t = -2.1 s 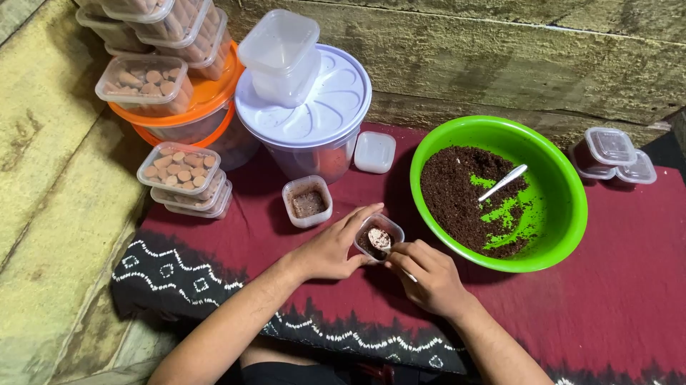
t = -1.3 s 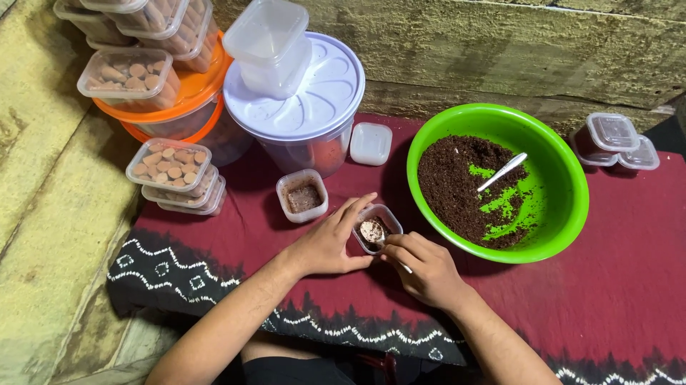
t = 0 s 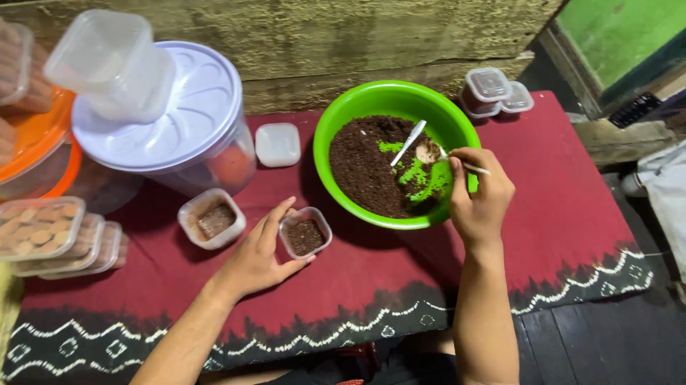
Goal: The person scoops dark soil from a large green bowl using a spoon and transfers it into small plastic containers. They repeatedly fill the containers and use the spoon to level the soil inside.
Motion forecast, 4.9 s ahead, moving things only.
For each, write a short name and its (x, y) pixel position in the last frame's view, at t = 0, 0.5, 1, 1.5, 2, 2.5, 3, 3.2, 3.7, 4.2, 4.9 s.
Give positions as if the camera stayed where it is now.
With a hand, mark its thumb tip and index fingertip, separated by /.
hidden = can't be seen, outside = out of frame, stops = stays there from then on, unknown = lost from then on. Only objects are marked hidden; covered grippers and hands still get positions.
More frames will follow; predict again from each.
small clear square container of soil: (304, 234) (305, 236) (308, 240) (343, 190) (366, 180) (356, 187) (350, 200) (322, 236) (302, 261) stops
white spoon with soil-flecked bowl: (448, 159) (422, 187) (423, 185) (437, 162) (427, 174) (393, 197) (379, 227) (356, 249) (321, 274) (316, 275) (315, 272)
left hand: (309, 263)/(294, 199) (312, 264)/(293, 199) (311, 269)/(291, 210) (357, 214)/(321, 172) (377, 205)/(320, 154) (369, 209)/(309, 156) (364, 222)/(303, 178) (337, 260)/(278, 214) (315, 286)/(267, 236) stops
right hand: (456, 154)/(453, 154) (422, 187)/(416, 183) (415, 181)/(416, 183) (446, 161)/(445, 157) (434, 174)/(438, 172) (393, 206)/(395, 208) (384, 243)/(388, 235) (363, 269)/(367, 259) (319, 284)/(320, 281) stops

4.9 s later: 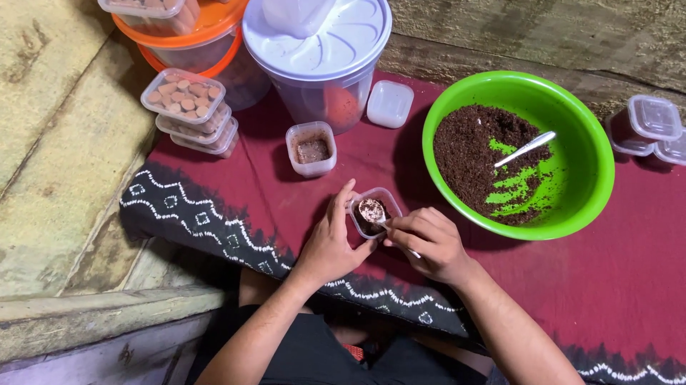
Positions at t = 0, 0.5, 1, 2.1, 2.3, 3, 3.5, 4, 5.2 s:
left hand: (373, 244)/(351, 179) (373, 244)/(353, 181) (374, 245)/(355, 181) (378, 244)/(356, 179) (374, 244)/(354, 178) (371, 245)/(353, 178) (376, 251)/(362, 186) (368, 245)/(369, 193) (368, 249)/(353, 180)

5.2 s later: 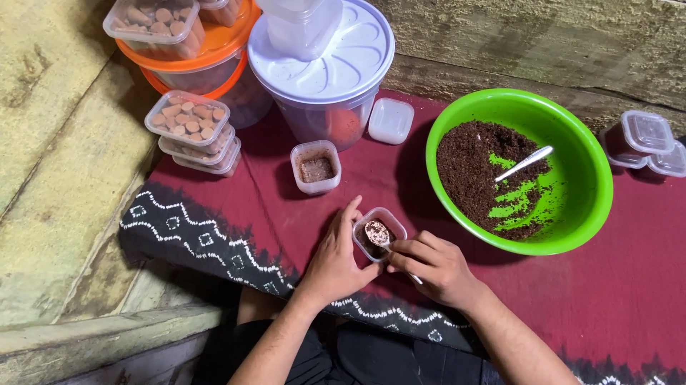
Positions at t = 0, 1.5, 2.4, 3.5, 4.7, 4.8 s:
small clear square container of soil: (378, 234) (378, 230) (381, 233) (383, 234) (436, 208) (454, 195)
white spoon with soil-flecked bowl: (390, 249) (389, 252) (540, 187) (524, 207) (561, 195) (574, 198)
left hand: (374, 266)/(358, 198) (372, 262)/(353, 197) (388, 260)/(356, 197) (389, 260)/(355, 198) (443, 237)/(408, 165) (460, 225)/(428, 150)
right hand: (388, 263)/(388, 261) (392, 265)/(387, 263) (546, 195)/(541, 188) (522, 201)/(520, 197) (566, 191)/(564, 192) (584, 196)/(578, 197)

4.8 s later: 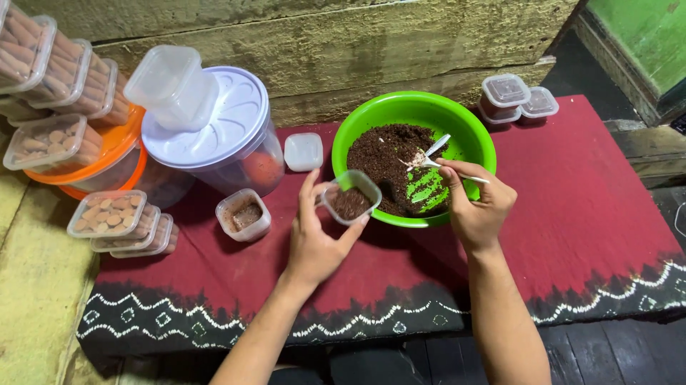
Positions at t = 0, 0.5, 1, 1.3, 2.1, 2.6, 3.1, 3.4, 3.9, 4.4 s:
small clear square container of soil: (350, 198) (379, 177) (342, 223) (316, 256) (315, 259) (309, 262) (305, 263) (306, 259) (310, 255) (309, 252)
white spoon with soil-flecked bowl: (439, 167) (410, 183) (359, 245) (326, 272) (331, 271) (325, 278) (319, 276) (319, 269) (326, 256) (323, 253)
left hand: (366, 221)/(314, 169) (390, 202)/(344, 145) (352, 247)/(297, 196) (325, 281)/(279, 229) (326, 284)/(282, 237) (319, 289)/(277, 237) (315, 288)/(273, 238) (318, 283)/(274, 236) (322, 280)/(277, 232) (318, 276)/(277, 230)
right hand: (446, 162)/(441, 165) (417, 191)/(407, 197) (359, 257)/(361, 250) (328, 283)/(329, 276) (331, 281)/(329, 275) (322, 292)/(320, 277) (319, 294)/(321, 278) (324, 280)/(325, 273) (333, 262)/(329, 261) (331, 258)/(327, 259)

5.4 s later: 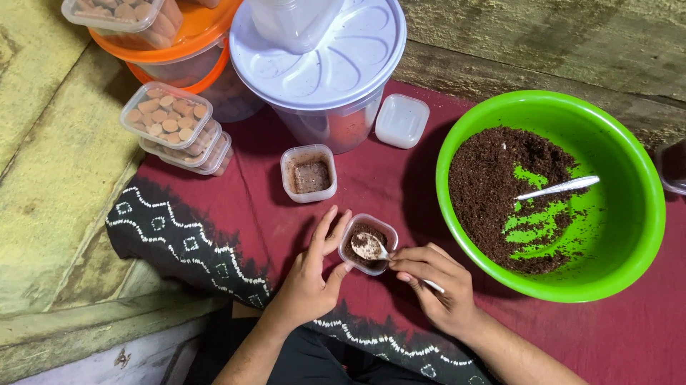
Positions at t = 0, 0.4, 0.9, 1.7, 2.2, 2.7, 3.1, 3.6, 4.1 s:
left hand: (350, 264)/(334, 208) (379, 284)/(336, 210) (381, 291)/(347, 213) (375, 283)/(344, 214) (376, 287)/(339, 212) (375, 285)/(344, 216) (378, 283)/(339, 214) (365, 281)/(338, 213) (361, 276)/(333, 206)

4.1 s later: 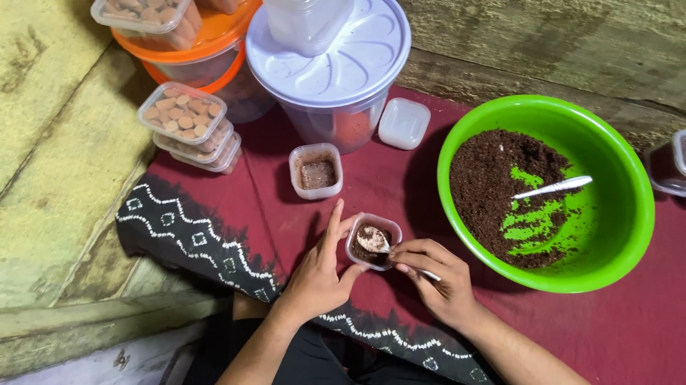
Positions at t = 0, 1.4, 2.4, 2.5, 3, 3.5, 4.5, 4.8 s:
white spoon with soil-flecked bowl: (393, 253) (393, 253) (392, 254) (391, 253) (392, 256) (395, 252) (398, 258) (402, 273)
left hand: (364, 269)/(339, 200) (374, 271)/(342, 205) (379, 272)/(346, 209) (373, 274)/(347, 209) (369, 274)/(350, 207) (366, 273)/(346, 205) (379, 280)/(349, 205) (372, 279)/(342, 209)
right hand: (399, 268)/(391, 262) (404, 266)/(394, 260) (403, 269)/(392, 262) (399, 268)/(389, 260) (401, 269)/(391, 261) (405, 263)/(395, 257) (409, 274)/(401, 263) (412, 287)/(406, 277)

